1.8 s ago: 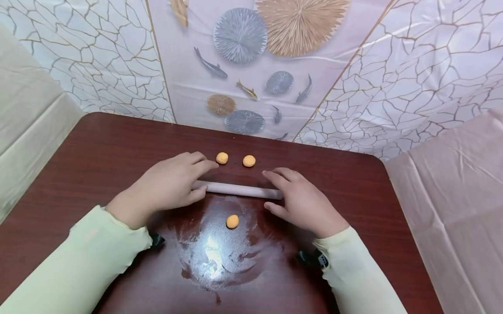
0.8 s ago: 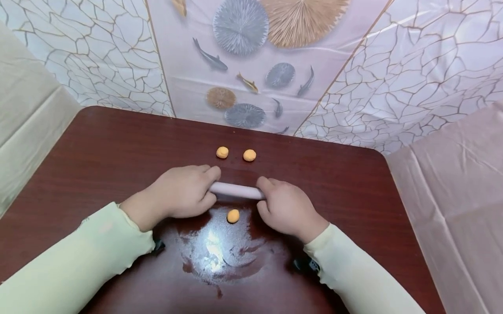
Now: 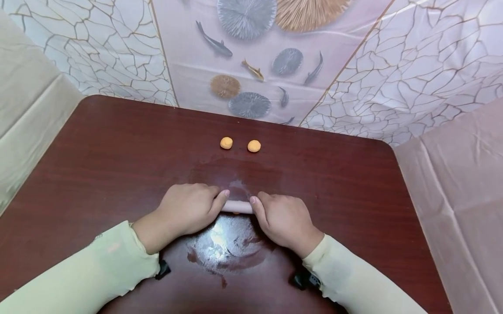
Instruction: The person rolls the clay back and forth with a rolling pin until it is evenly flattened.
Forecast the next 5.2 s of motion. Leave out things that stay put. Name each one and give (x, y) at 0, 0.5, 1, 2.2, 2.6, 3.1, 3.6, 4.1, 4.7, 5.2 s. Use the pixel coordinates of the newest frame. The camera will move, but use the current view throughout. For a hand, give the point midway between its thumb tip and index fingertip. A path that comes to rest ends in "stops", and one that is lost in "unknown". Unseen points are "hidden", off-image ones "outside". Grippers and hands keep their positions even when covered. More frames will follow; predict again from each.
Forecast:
pink rolling pin: (237, 207) (237, 206) (237, 206) (234, 191) (234, 188) (234, 187) (234, 192) (233, 199) (232, 209) (232, 216)
left hand: (230, 197) (229, 195) (231, 187) (232, 150) (233, 146) (233, 144) (235, 158) (236, 172) (235, 202) unknown
right hand: (262, 205) (260, 203) (256, 190) (258, 157) (258, 153) (257, 152) (253, 166) (248, 182) unknown

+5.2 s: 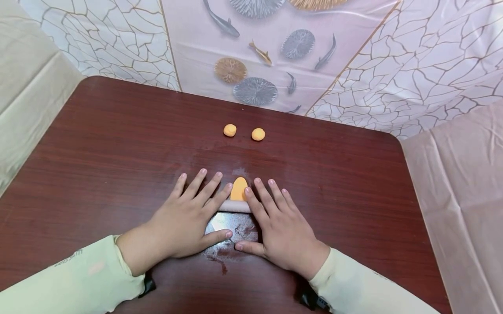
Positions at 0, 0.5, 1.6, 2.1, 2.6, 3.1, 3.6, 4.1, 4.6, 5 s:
pink rolling pin: (235, 206) (236, 206) (237, 184) (238, 176) (238, 176) (239, 181) (238, 191) (237, 202) (238, 198) (241, 188)
right hand: (247, 216) (248, 214) (254, 165) (259, 147) (257, 146) (254, 166) (252, 190) unknown

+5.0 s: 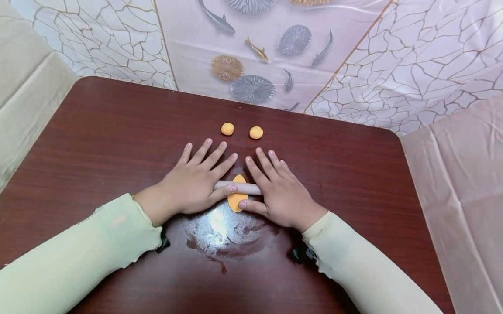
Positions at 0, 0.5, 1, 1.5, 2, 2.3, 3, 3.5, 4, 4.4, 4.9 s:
pink rolling pin: (239, 188) (236, 179) (236, 177) (239, 187) (238, 196) (238, 201) (238, 192) (239, 185) (238, 188) (237, 193) (235, 202)
left hand: (241, 171) (242, 152) (242, 147) (244, 172) unknown
right hand: (250, 181) (252, 159) (253, 154) (250, 180) unknown

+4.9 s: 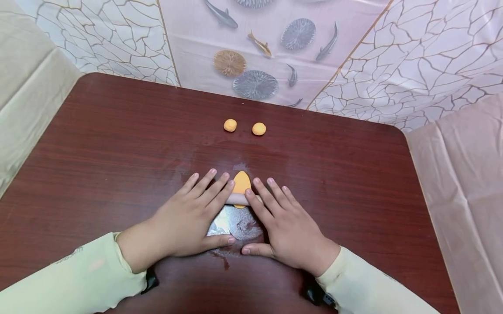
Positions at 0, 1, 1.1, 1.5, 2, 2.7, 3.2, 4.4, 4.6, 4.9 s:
pink rolling pin: (238, 199) (240, 190) (240, 189) (245, 179) (238, 171) (243, 164) (242, 162) (250, 161) stops
left hand: (239, 210) (243, 187) (243, 181) (244, 158) (245, 140) (239, 146) (236, 158) stops

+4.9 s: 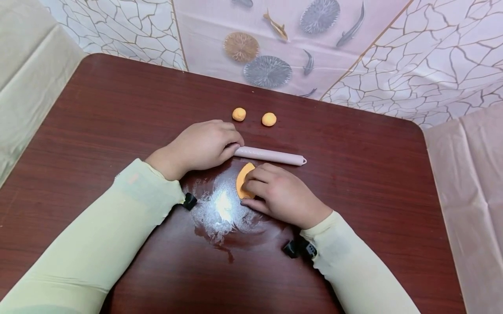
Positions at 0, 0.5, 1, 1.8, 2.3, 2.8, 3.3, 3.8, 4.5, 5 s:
right hand: (249, 195) (250, 193) (252, 192) (247, 193) (246, 191) (247, 190) (250, 188) (249, 187) (252, 187) (262, 206)

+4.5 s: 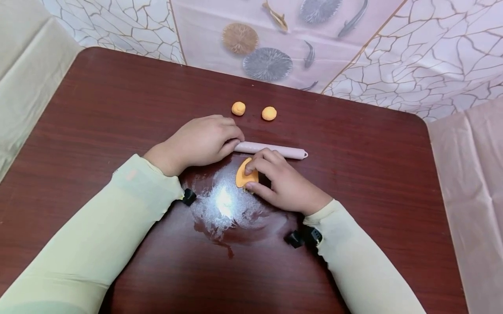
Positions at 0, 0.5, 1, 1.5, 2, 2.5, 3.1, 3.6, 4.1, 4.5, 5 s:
right hand: (251, 183) (261, 202) (259, 197) (259, 204) (257, 198) (254, 199) (259, 197) (259, 198) (257, 192) (257, 189) (253, 183)

